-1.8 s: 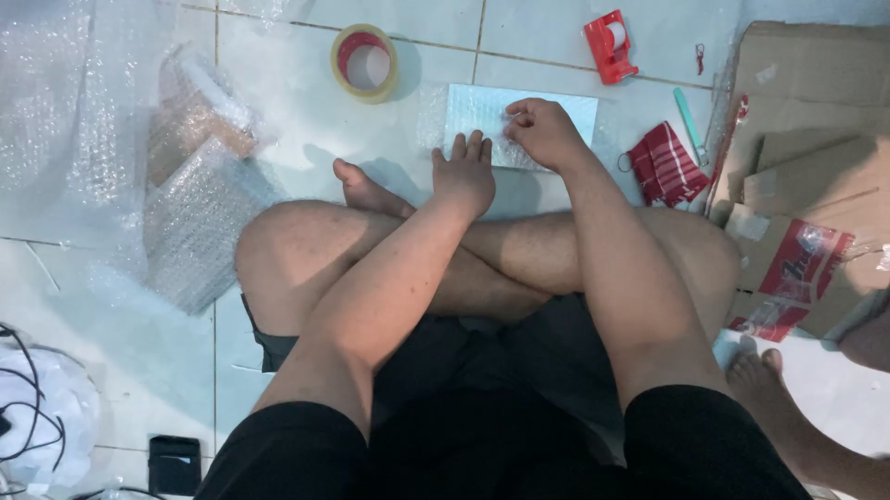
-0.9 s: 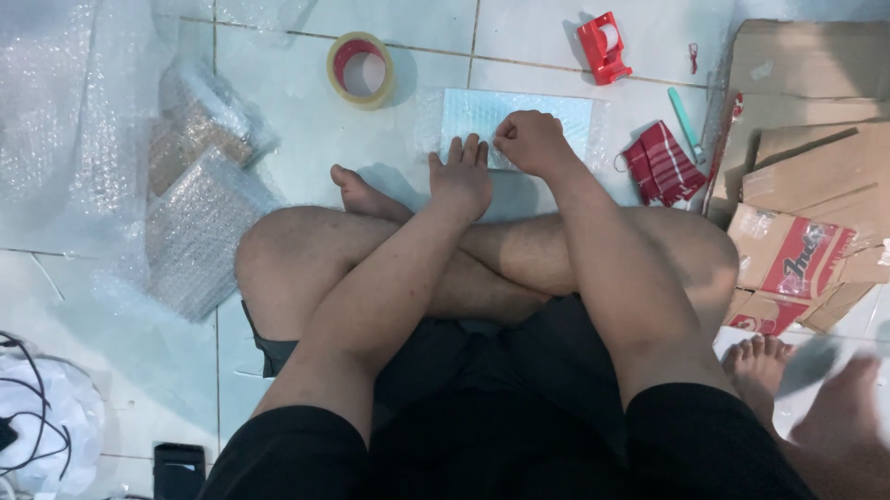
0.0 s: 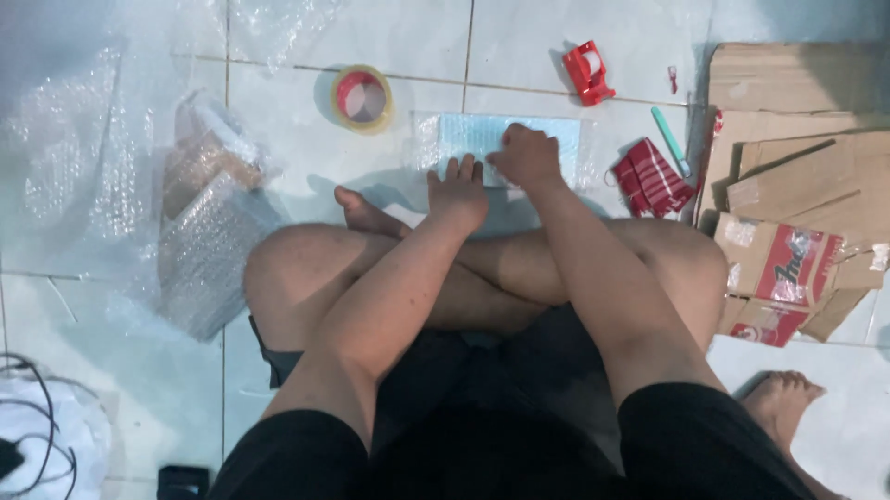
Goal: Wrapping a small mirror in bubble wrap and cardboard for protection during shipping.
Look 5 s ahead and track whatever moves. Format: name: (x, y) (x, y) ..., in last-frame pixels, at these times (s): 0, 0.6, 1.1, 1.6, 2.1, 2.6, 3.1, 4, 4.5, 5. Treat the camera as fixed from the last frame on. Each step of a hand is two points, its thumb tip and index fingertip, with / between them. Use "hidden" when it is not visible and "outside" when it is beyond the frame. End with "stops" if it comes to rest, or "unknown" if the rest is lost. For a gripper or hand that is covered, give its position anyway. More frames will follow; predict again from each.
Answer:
small mirror in bubble wrap: (508, 151) (515, 155) (523, 159) (522, 118) (514, 95) (497, 52) (467, 41) (519, 150) (524, 147) (521, 127)
left hand: (469, 191)/(478, 166) (475, 179)/(480, 164) (481, 163)/(467, 129) (496, 122)/(490, 115) (492, 90)/(485, 89) (482, 86)/(464, 38) (468, 73)/(435, 19) (490, 93)/(491, 89) (505, 97)/(503, 89) (508, 85)/(501, 93)
right hand: (491, 160)/(508, 152) (492, 146)/(519, 138) (506, 162)/(540, 117) (537, 119)/(544, 116) (542, 99)/(546, 66) (526, 104)/(525, 83) (502, 147)/(535, 78) (544, 123)/(553, 100) (536, 157)/(564, 54) (505, 134)/(564, 45)

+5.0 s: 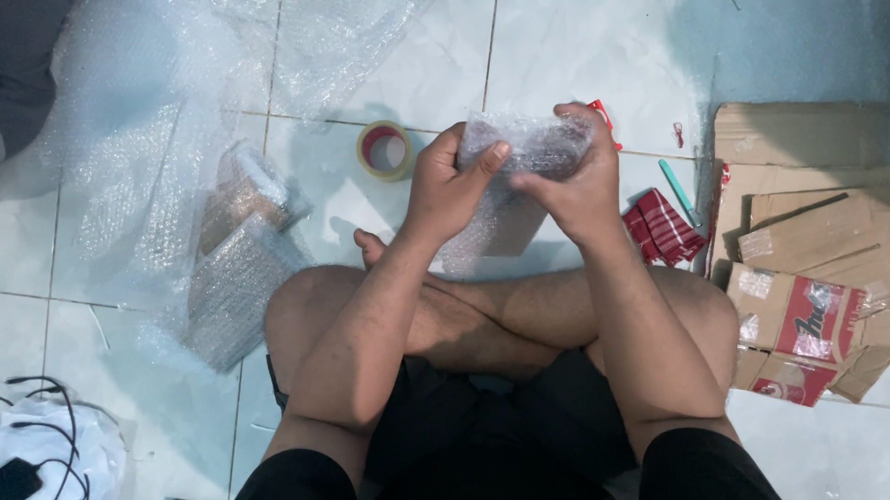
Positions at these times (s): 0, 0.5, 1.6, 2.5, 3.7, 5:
small mirror in bubble wrap: (512, 181) (519, 194) (520, 208) (500, 204) (480, 232) (480, 232)
red tape dispenser: (602, 121) (602, 121) (602, 121) (602, 121) (574, 136) (489, 143)
left hand: (504, 144)/(498, 151) (503, 164)/(503, 160) (490, 177)/(499, 216) (472, 159)/(488, 150) (466, 186)/(457, 155) (483, 176)/(475, 109)
right hand: (502, 188)/(557, 111) (524, 167)/(540, 157) (552, 180)/(545, 149) (515, 150)/(525, 140) (565, 158)/(585, 147) (504, 164)/(497, 169)

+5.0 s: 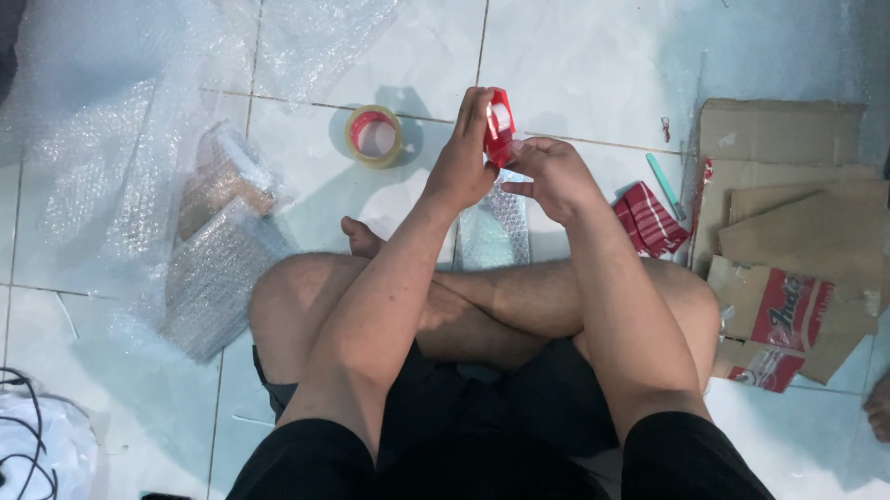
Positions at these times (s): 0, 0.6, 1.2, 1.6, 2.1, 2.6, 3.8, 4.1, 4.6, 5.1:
small mirror in bubble wrap: (492, 219) (492, 219) (492, 219) (492, 219) (492, 219) (492, 219) (492, 210) (495, 204) (512, 192) (533, 208)
red tape dispenser: (498, 126) (492, 123) (490, 118) (489, 116) (487, 115) (485, 112) (591, 137) stops
left hand: (492, 159)/(490, 90) (488, 162)/(483, 84) (489, 157)/(476, 77) (502, 154)/(467, 79) (489, 126)/(471, 74) (498, 133)/(469, 74) (465, 162)/(431, 131) (461, 146)/(447, 119) (491, 144)/(499, 133) (500, 158)/(510, 161)
right hand: (517, 147)/(509, 152) (509, 160)/(503, 171) (506, 155)/(499, 162) (502, 154)/(506, 173) (499, 156)/(498, 173) (499, 155)/(496, 171) (512, 168)/(559, 121) (519, 162)/(572, 125) (540, 150)/(615, 73) (572, 167)/(680, 84)

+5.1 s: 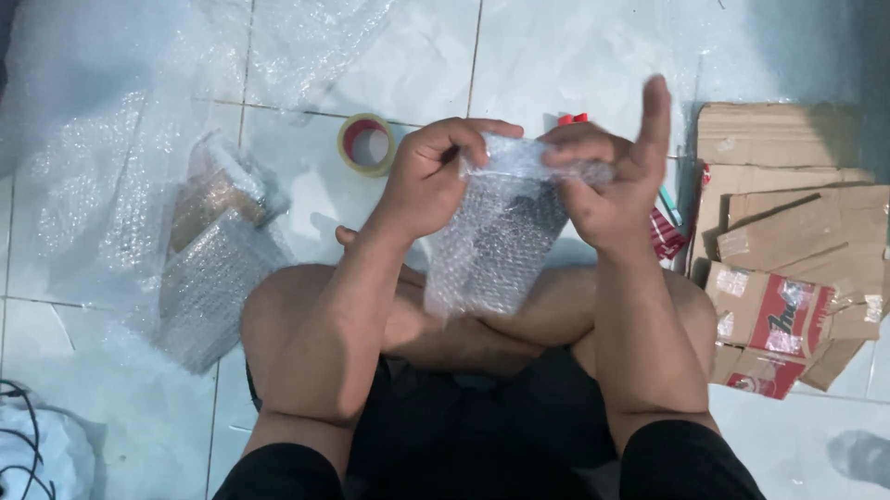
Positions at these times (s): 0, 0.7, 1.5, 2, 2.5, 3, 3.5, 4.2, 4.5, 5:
small mirror in bubble wrap: (506, 215) (510, 216) (518, 215) (502, 183) (497, 188) (497, 189) (495, 192) (496, 181) (495, 182) (492, 166)
left hand: (475, 163)/(481, 168) (492, 198)/(493, 215) (503, 187)/(519, 164) (488, 158)/(495, 145) (491, 168)/(494, 150) (496, 166)/(500, 150) (496, 169)/(500, 154) (480, 165)/(485, 154) (473, 158)/(473, 141) (458, 133)/(453, 109)
right hand: (552, 171)/(656, 84) (543, 198)/(621, 69) (588, 164)/(708, 46) (542, 202)/(542, 188) (535, 200)/(569, 131) (527, 175)/(564, 120) (521, 170)/(561, 117) (498, 164)/(579, 88) (500, 173)/(544, 108) (536, 155)/(550, 98)

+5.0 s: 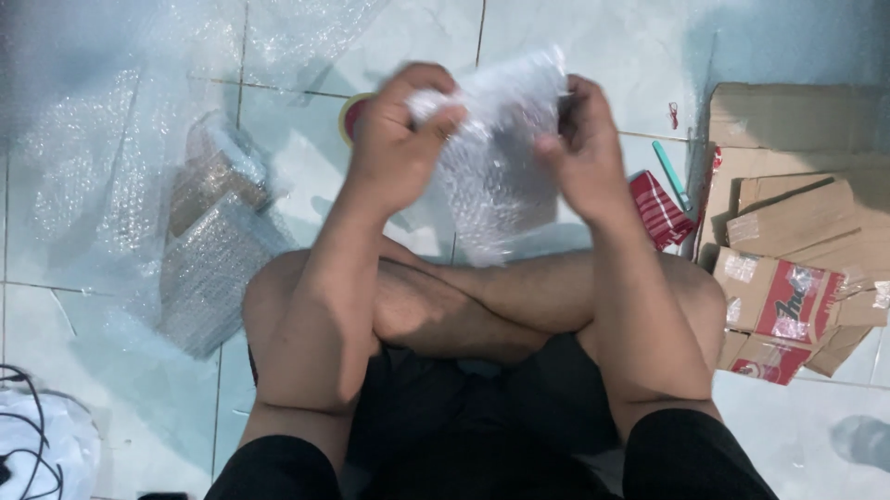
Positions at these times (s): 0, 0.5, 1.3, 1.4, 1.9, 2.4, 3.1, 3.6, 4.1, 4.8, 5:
small mirror in bubble wrap: (496, 153) (486, 45) (502, 155) (501, 152) (479, 183) (525, 159) stops
red tape dispenser: (590, 118) (590, 118) (590, 118) (590, 118) (577, 131) (544, 142) (653, 230) (669, 202) (671, 177) (628, 151) (615, 141)
left hand: (459, 119)/(453, 93) (367, 77)/(340, 53) (478, 113)/(477, 104) (470, 110)/(467, 102) (454, 162)/(434, 127) (531, 179)/(502, 91) (576, 219)/(581, 158) (573, 204)/(563, 134) (573, 204)/(559, 121) (574, 212)/(531, 126) (570, 202)/(532, 123)
right hand: (542, 142)/(558, 80) (579, 112)/(583, 77) (550, 138)/(566, 104) (528, 149)/(537, 134) (549, 148)/(584, 125) (541, 161)/(560, 137) (598, 203)/(595, 212) (597, 205)/(591, 208) (595, 197)/(582, 205) (589, 193)/(587, 216) (590, 188)/(586, 209)

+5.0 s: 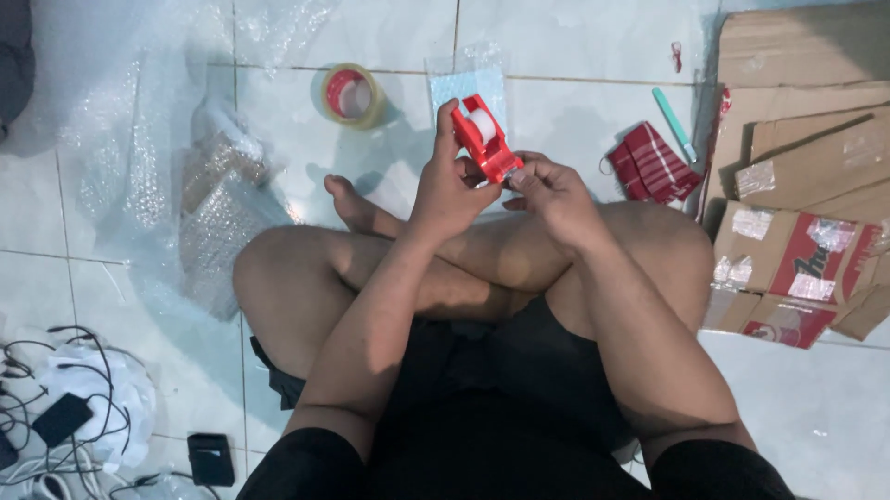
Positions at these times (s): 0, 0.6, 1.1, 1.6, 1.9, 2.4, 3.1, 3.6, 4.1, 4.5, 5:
small mirror in bubble wrap: (469, 128) (469, 128) (469, 128) (469, 128) (469, 128) (469, 128) (462, 101) (455, 114) (478, 82) (466, 127) (471, 135)
red tape dispenser: (484, 139) (476, 148) (476, 151) (479, 138) (472, 127) (495, 38) (561, 78) stops
left hand: (501, 185)/(452, 102) (490, 195)/(443, 109) (490, 197)/(445, 111) (489, 187)/(448, 100) (475, 159)/(441, 85) (526, 68)/(465, 6) (458, 60)/(399, 39) (455, 75)/(410, 54) (473, 37)/(458, 20) (433, 128)/(435, 111) (437, 122)/(446, 97)
right hand: (517, 169)/(517, 192) (506, 185)/(504, 201) (506, 187)/(500, 201) (507, 178)/(505, 196) (495, 167)/(497, 184) (476, 175)/(478, 162) (491, 172)/(486, 138) (490, 166)/(499, 104) (506, 141)/(548, 75) (509, 123)/outside (489, 99)/outside

